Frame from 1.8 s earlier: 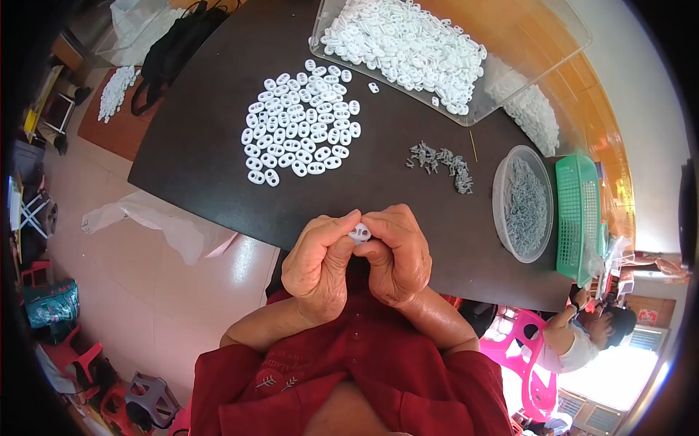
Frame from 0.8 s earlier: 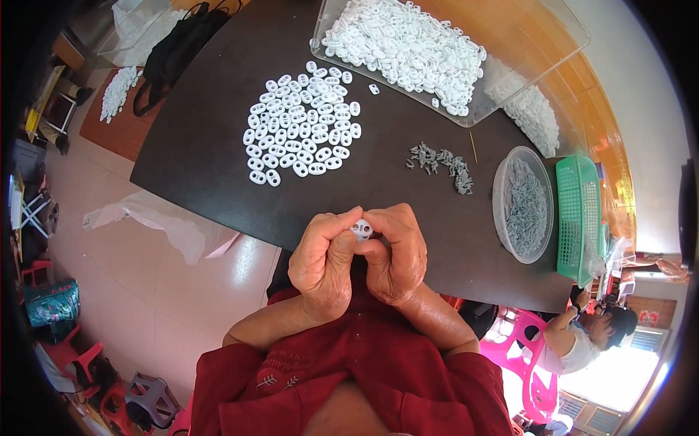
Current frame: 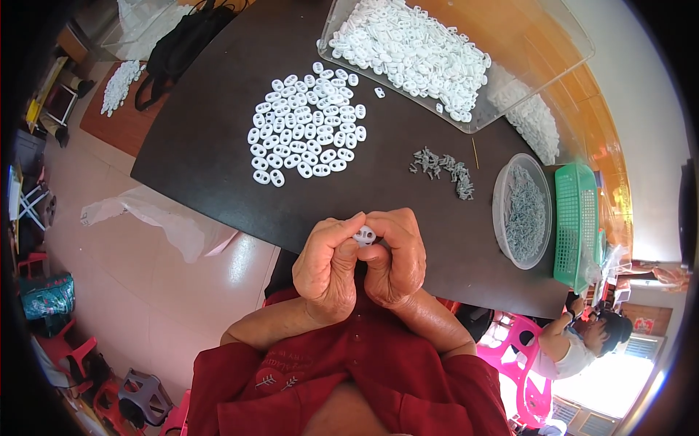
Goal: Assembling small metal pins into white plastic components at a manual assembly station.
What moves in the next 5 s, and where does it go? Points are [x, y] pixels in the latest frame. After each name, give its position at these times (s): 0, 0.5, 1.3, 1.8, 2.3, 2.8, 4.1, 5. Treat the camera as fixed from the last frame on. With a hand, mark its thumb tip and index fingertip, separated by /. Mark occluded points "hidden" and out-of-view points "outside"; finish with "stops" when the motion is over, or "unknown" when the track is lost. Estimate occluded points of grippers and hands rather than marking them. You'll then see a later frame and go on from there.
white oval two-hole cord lock: [365, 235] [366, 237] [364, 230] [363, 234] [361, 236] [362, 237] [380, 217] hidden
left hand: [356, 240]/[357, 217] [356, 242]/[357, 221] [351, 236]/[356, 211] [354, 238]/[357, 214] [354, 239]/[355, 213] [359, 240]/[354, 216] [367, 220]/[373, 192] [377, 224]/[379, 204]
right hand: [353, 246]/[370, 222] [355, 241]/[370, 222] [356, 238]/[373, 217] [353, 240]/[371, 220] [348, 244]/[368, 222] [352, 243]/[369, 223] [387, 223]/[393, 211] [562, 114]/[563, 109]

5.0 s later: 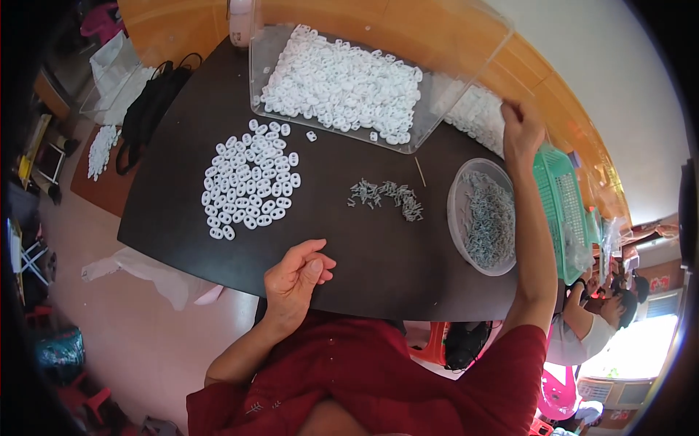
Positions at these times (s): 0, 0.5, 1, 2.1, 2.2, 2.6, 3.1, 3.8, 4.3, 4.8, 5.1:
small white plastic insert: [311, 136] [311, 136] [311, 136] [311, 136] [311, 136] hidden hidden [326, 225] [316, 241] stops
small gray metal pin: hidden hidden hidden hidden hidden hidden hidden [342, 219] [321, 240] stops
left hand: [318, 261]/[321, 242] [321, 262]/[326, 245] [322, 263]/[326, 245] [298, 237]/[302, 224] [278, 195]/[281, 185] [311, 138]/[311, 137] [313, 132]/[315, 128] [322, 224]/[323, 218] [317, 239]/[320, 227] [313, 244]/[317, 239] [311, 247]/[316, 242]
right hand: [506, 106]/[508, 100] [362, 210]/[361, 206] [362, 208]/[356, 201] [337, 214]/[337, 214] [341, 213]/[342, 213] [370, 223]/[369, 219] [376, 223]/[376, 218] [351, 226]/[348, 219] [329, 244]/[325, 237] [332, 245]/[329, 231] [330, 249]/[328, 231]

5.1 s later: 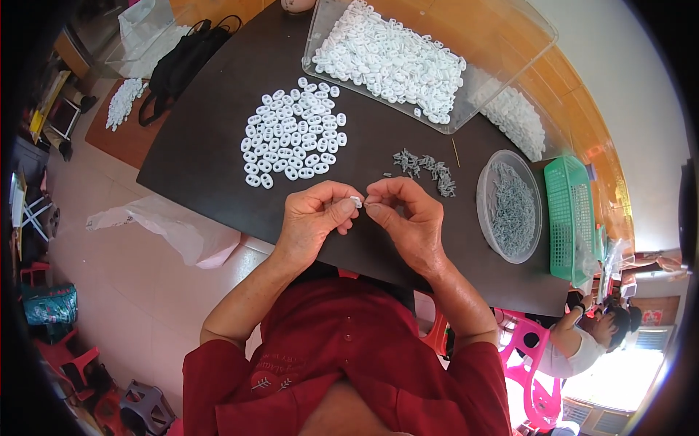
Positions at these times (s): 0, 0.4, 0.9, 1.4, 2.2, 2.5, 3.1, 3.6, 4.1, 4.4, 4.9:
white oval two-hole plastic shell: [342, 138] [342, 138] [342, 138] [342, 138] [342, 138] [342, 138] [354, 143] [350, 177] [365, 197] [372, 193] [364, 197]
small gray metal pin: [365, 201] [364, 204] [363, 209] [357, 206] [352, 199] [351, 196] [352, 197] [349, 195] [353, 198] [359, 204] hidden
left hand: [354, 203]/[359, 200] [352, 205]/[357, 203] [358, 209]/[356, 208] [347, 202]/[350, 204] [345, 198]/[350, 192] [341, 197]/[348, 192] [341, 198]/[349, 195] [341, 193]/[346, 191] [343, 195]/[349, 194] [351, 208]/[355, 199] unknown

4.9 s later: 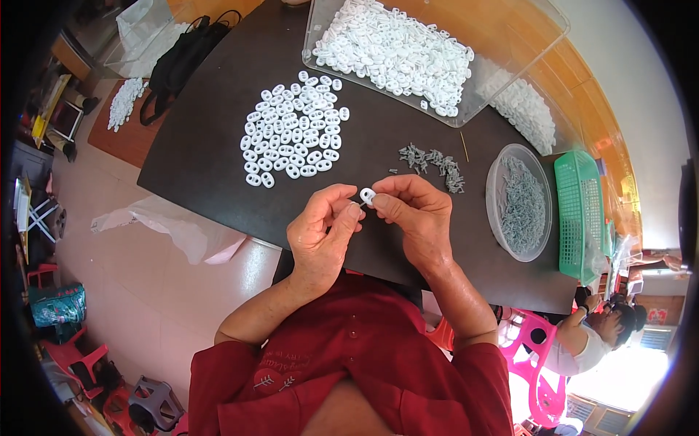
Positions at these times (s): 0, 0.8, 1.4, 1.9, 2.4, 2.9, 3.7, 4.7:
white oval two-hole plastic shell: [368, 196] [363, 201] [365, 199] [364, 205] [364, 207] [358, 212] [356, 212] [358, 227]
right hand: [379, 198]/[379, 186] [375, 205]/[372, 194] [367, 215]/[371, 195] [366, 220]/[371, 199] [364, 219]/[370, 198] [359, 222]/[367, 202] [358, 222]/[365, 203] [357, 231]/[367, 217]

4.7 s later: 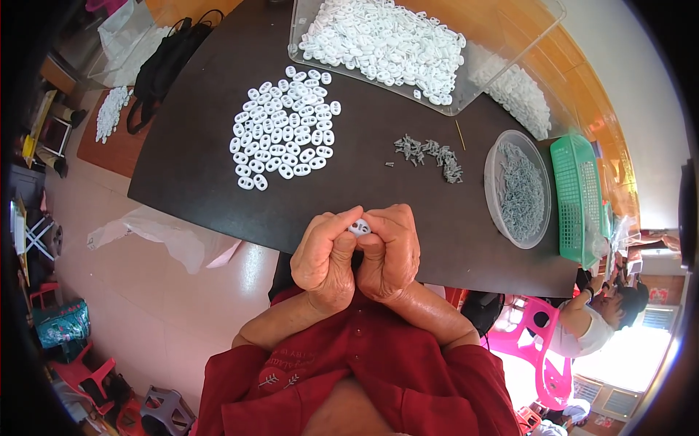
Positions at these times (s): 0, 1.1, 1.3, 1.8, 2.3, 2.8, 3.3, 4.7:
white oval two-hole plastic shell: [359, 227] [357, 223] [357, 223] [388, 211] [577, 85] hidden hidden hidden
left hand: [355, 232]/[355, 208] [349, 232]/[352, 208] [348, 229]/[351, 209] [362, 221]/[356, 183] [349, 219]/[347, 196] [360, 213]/[359, 198] [559, 379]/[588, 332] [404, 93]/[406, 95]
right hand: [357, 230]/[367, 215] [353, 222]/[365, 210] [355, 222]/[365, 210] [397, 215]/[400, 204] [579, 87]/[582, 87] [549, 129]/[550, 122] [483, 163]/[480, 156] [468, 141]/[468, 136]

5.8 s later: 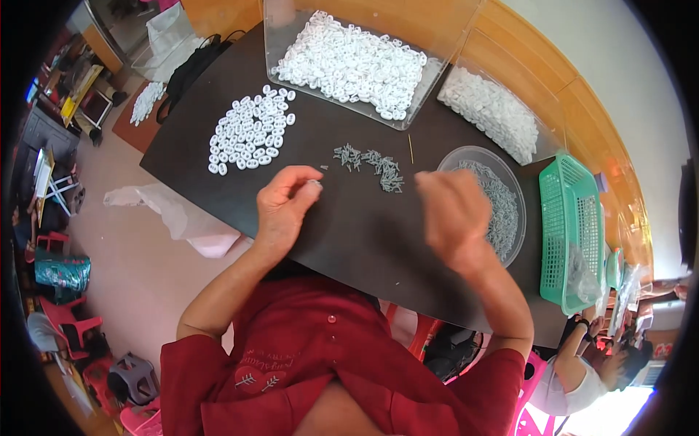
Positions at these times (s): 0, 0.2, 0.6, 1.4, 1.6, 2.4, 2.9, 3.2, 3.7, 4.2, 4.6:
small white plastic insert: [315, 183] [301, 192] hidden hidden hidden hidden hidden hidden [300, 191] [313, 194] [318, 194]
pile of gray metal pins: [371, 162] [371, 162] [371, 162] [368, 162] [370, 162] [338, 161] [322, 153] stops
left hand: [316, 185]/[318, 176] [296, 188]/[297, 185] [294, 186]/[297, 186] [298, 188]/[301, 184] [298, 190]/[301, 187] [303, 189]/[307, 186] [301, 195]/[305, 192] [301, 201]/[304, 197] [301, 193]/[307, 182] [315, 196]/[322, 184] [318, 197]/[327, 186]
right hand: [435, 190]/[427, 179] [518, 193]/[518, 182] [524, 214]/[528, 203] [402, 179]/[398, 152] [399, 188]/[398, 162] [384, 173]/[385, 151] [356, 129]/[352, 121] [345, 130]/[345, 128] [338, 184]/[337, 176] [335, 196]/[337, 182] [333, 196]/[338, 185]

